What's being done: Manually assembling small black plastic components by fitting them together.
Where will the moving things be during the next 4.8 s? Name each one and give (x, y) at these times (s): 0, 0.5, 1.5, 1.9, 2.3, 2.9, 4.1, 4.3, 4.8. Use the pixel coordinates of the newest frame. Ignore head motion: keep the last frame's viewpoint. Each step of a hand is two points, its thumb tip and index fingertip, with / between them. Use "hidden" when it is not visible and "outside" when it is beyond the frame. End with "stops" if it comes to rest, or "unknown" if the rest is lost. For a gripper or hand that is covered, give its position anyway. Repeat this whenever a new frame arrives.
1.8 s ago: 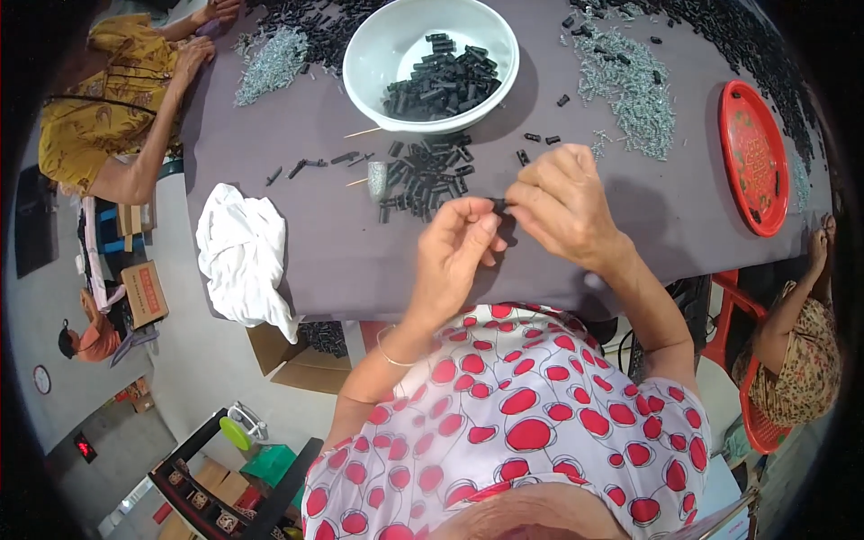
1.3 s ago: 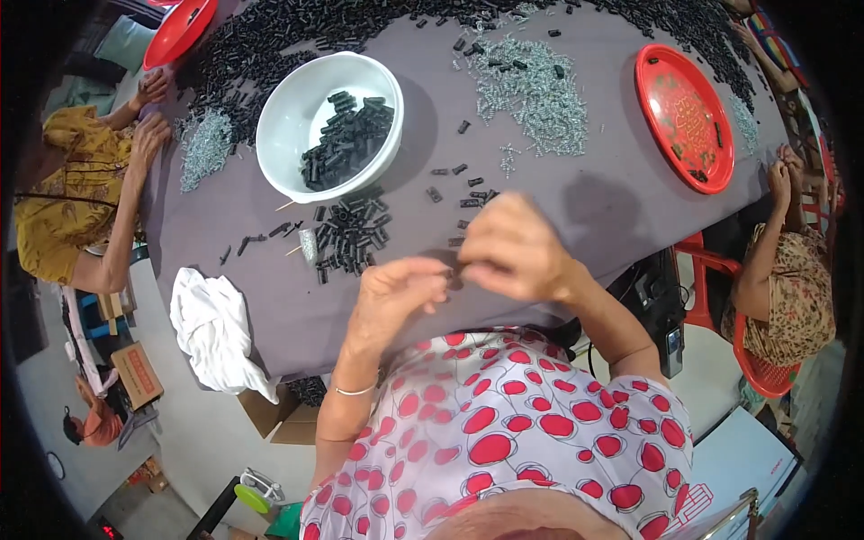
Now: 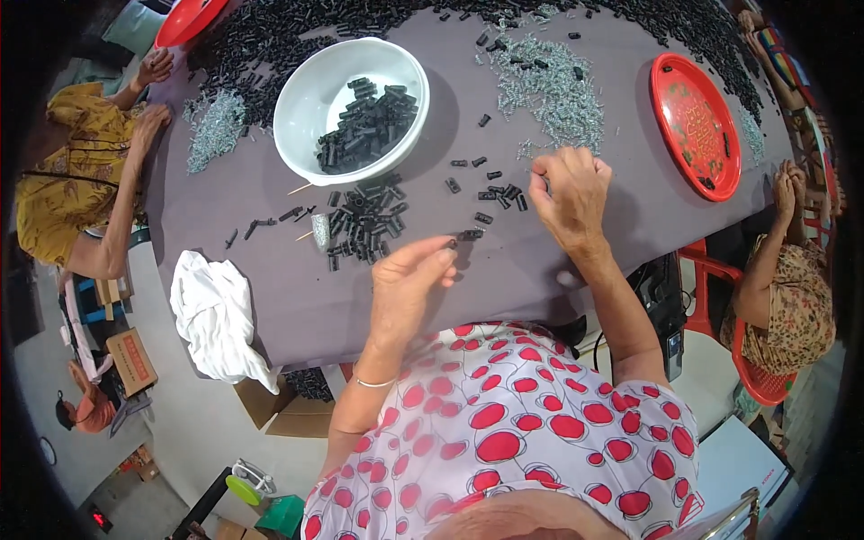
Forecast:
black plastic clip half: (452, 243) (464, 242) (484, 287) (474, 258) (472, 256) (463, 244) (465, 240) stops
black plastic clip half: (494, 174) (494, 174) (494, 174) (487, 170) (480, 165) (475, 215) (466, 237) stops
small metal spring: hidden (474, 241) (487, 288) (475, 258) (474, 256) (463, 242) hidden hidden hidden
left hand: (444, 254)/(447, 239) (458, 255)/(461, 239) (470, 290)/(484, 280) (461, 265)/(472, 255) (459, 261)/(474, 253) (449, 251)/(462, 241) (460, 249)/(465, 236) (460, 251)/(466, 238) (456, 246)/(473, 237)
right hand: (537, 176)/(538, 171) (497, 242)/(491, 236) (498, 292)/(484, 274) (504, 177)/(498, 166) (496, 175)/(492, 169) (487, 211)/(478, 199) (479, 238)/(482, 229) (478, 244)/(477, 232) (477, 255)/(476, 224)

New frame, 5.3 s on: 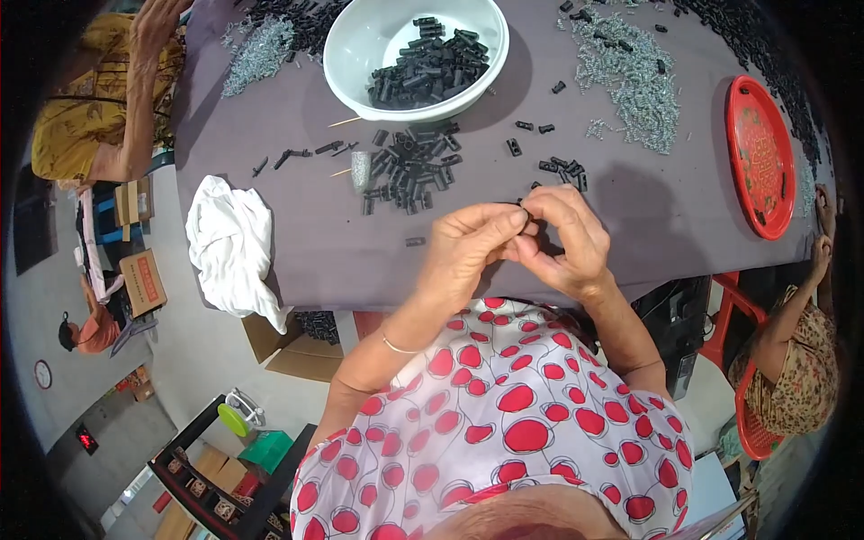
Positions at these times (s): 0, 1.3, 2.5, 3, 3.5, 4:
left hand: (513, 215)/(527, 218) (499, 215)/(513, 220) (497, 205)/(502, 185) (508, 205)/(507, 192) (506, 206)/(503, 189) (502, 204)/(500, 191)
right hand: (523, 231)/(532, 203) (518, 227)/(530, 222) (535, 189)/(533, 171) (568, 161)/(566, 148) (536, 133)/(535, 126) (532, 120)/(536, 119)

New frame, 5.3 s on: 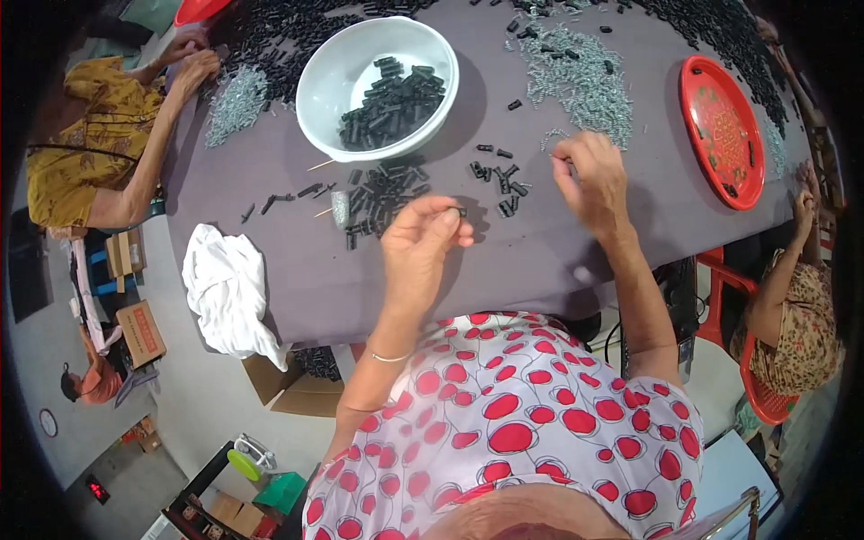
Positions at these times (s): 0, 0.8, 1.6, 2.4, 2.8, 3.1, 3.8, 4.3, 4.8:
black plastic clip half: (460, 212) (499, 220) (494, 221) (501, 246) (505, 254) (501, 241) (497, 240) (502, 237) (502, 232)
black plastic clip half: (510, 170) (510, 170) (510, 170) (510, 170) (510, 170) (513, 168) (518, 191) (501, 221) (508, 225)
small metal spring: hidden (508, 215) (501, 220) (505, 243) (508, 254) (504, 240) (499, 239) hidden hidden
left hand: (447, 215)/(451, 204) (486, 226)/(487, 215) (491, 232)/(483, 208) (499, 257)/(492, 218) (498, 264)/(504, 253) (494, 251)/(498, 239) (490, 251)/(494, 237) (497, 249)/(499, 233) (493, 242)/(497, 229)
right hand: (559, 163)/(560, 154) (523, 219)/(519, 207) (516, 225)/(508, 208) (516, 252)/(505, 238) (528, 229)/(522, 212) (528, 172)/(523, 161) (527, 199)/(525, 190) (512, 224)/(504, 215) (521, 224)/(517, 211)

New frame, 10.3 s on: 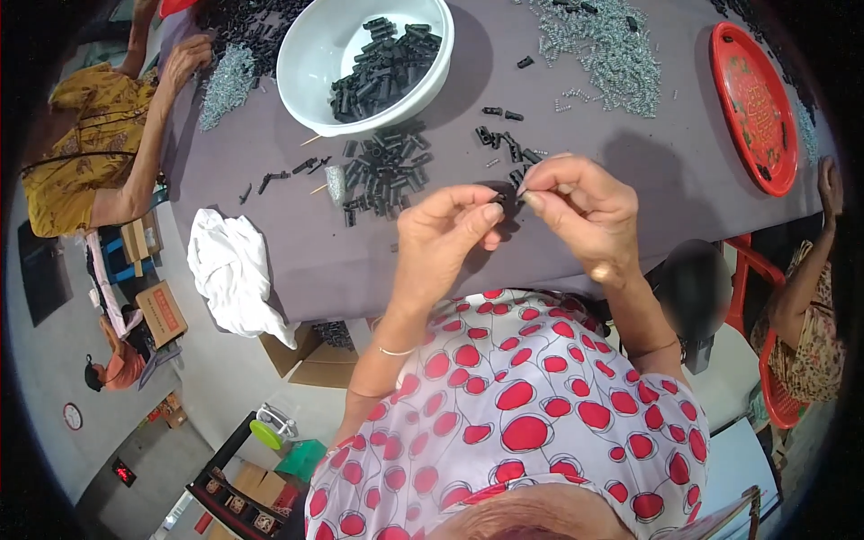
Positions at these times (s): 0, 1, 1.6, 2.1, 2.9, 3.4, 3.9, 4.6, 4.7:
black plastic clip half: (497, 201) (482, 224) (492, 223) (505, 223) (505, 223) (506, 216) (497, 208) (512, 212) (513, 211)
black plastic clip half: hidden hidden (581, 156) (581, 156) (582, 149) (572, 160) (546, 186) (518, 209) (517, 210)
left hand: (490, 210)/(491, 196) (470, 228)/(477, 220) (486, 236)/(488, 216) (500, 235)/(498, 217) (494, 230)/(502, 220) (498, 227)/(502, 212) (488, 216)/(495, 205) (500, 223)/(511, 214) (500, 222)/(511, 215)
right hand: (532, 195)/(535, 185) (529, 180)/(524, 173) (522, 218)/(519, 209) (530, 237)/(519, 220) (577, 159)/(584, 142) (578, 170)/(573, 153) (552, 180)/(546, 165) (531, 208)/(533, 200) (532, 208)/(534, 200)

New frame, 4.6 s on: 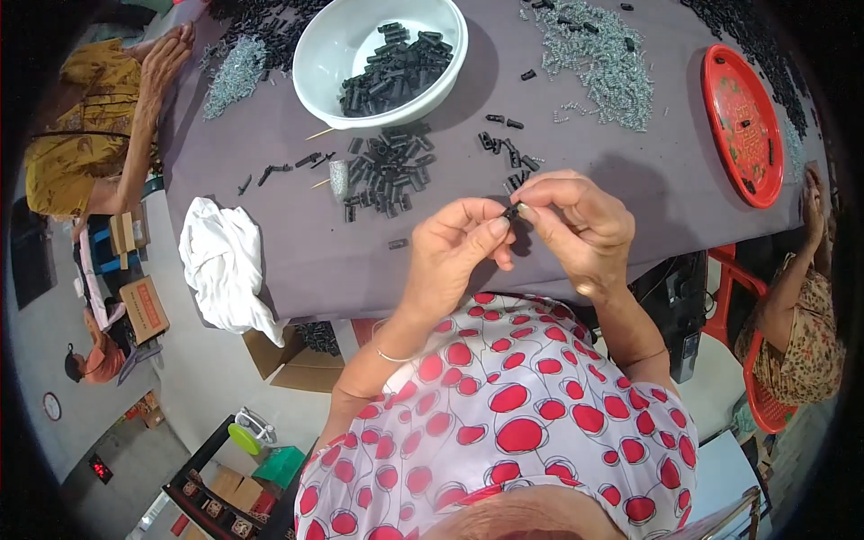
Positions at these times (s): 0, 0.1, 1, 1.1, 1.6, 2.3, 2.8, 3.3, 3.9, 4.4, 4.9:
black plastic clip half: (509, 213) (510, 213) (505, 205) (507, 204) (514, 209) (517, 197) (518, 215) (513, 213) (514, 220) (398, 79) hidden
black plastic clip half: (517, 208) (516, 209) (510, 200) (511, 200) (518, 204) (520, 192) (521, 211) (517, 212) (518, 219) (398, 78) hidden
left hand: (498, 223)/(508, 216) (497, 222)/(508, 216) (500, 214)/(506, 208) (499, 210)/(506, 205) (497, 209)/(517, 203) (508, 203)/(517, 205) (512, 210)/(517, 213) (485, 202)/(504, 208) (502, 220)/(505, 217) (390, 96)/(380, 83) (486, 236)/(485, 223)
right hand: (527, 210)/(530, 201) (528, 210)/(531, 202) (519, 210)/(520, 200) (521, 211)/(523, 197) (521, 222)/(523, 187) (517, 219)/(523, 181) (517, 226)/(522, 201) (514, 222)/(526, 204) (511, 227)/(527, 219) (536, 163)/(539, 161) (516, 151)/(523, 149)

